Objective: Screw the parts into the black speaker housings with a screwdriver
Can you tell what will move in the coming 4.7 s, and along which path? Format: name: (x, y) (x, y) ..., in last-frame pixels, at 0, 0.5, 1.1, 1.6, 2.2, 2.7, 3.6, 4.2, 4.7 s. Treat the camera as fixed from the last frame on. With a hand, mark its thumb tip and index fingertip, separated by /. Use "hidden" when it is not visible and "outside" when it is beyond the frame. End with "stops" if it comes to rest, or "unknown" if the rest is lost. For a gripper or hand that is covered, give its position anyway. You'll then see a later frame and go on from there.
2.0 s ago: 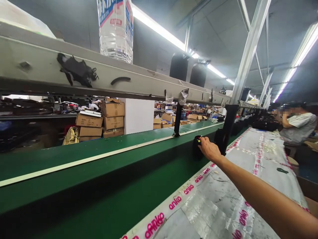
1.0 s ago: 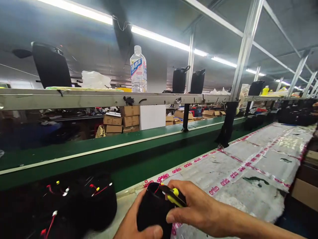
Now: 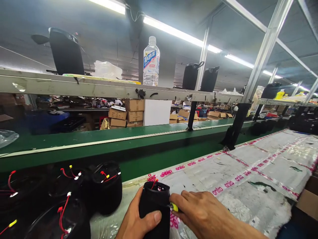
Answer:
black speaker housing with red wires: (155, 210) (155, 212) (156, 211) (157, 210) (160, 213) (162, 212) (158, 223) (157, 227) (157, 237)
yellow and black hand tool: (175, 208) (177, 210) (179, 212) (179, 213) (183, 220) (183, 218) (180, 219) (185, 222) (188, 229)
left hand: (159, 211)/(161, 187) (160, 214)/(161, 186) (166, 214)/(156, 186) (167, 214)/(157, 188) (168, 220)/(159, 189) (173, 219)/(162, 189) (162, 224)/(166, 199) (164, 227)/(166, 209) (162, 233)/(167, 218)
right hand: (178, 208)/(173, 204) (187, 211)/(174, 205) (189, 212)/(179, 208) (188, 213)/(180, 212) (197, 222)/(187, 222) (194, 219)/(188, 217) (188, 223)/(187, 232) (200, 219)/(188, 218) (201, 230)/(193, 232)

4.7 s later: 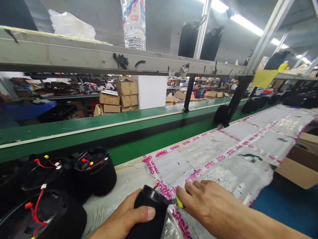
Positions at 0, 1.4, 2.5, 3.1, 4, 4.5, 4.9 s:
black speaker housing with red wires: (149, 214) (149, 209) (147, 197) (147, 197) (147, 197) (149, 196) (150, 193)
yellow and black hand tool: (180, 202) (174, 199) (165, 193) stops
left hand: (153, 211)/(159, 196) (152, 208)/(161, 191) (155, 197)/(147, 168) (155, 199)/(147, 168) (155, 198)/(147, 170) stops
right hand: (192, 201)/(184, 204) (181, 193)/(178, 196) (165, 196)/(164, 197) (171, 196)/(165, 196) (171, 195)/(166, 193) (181, 198)/(169, 198) (177, 193)/(170, 193)

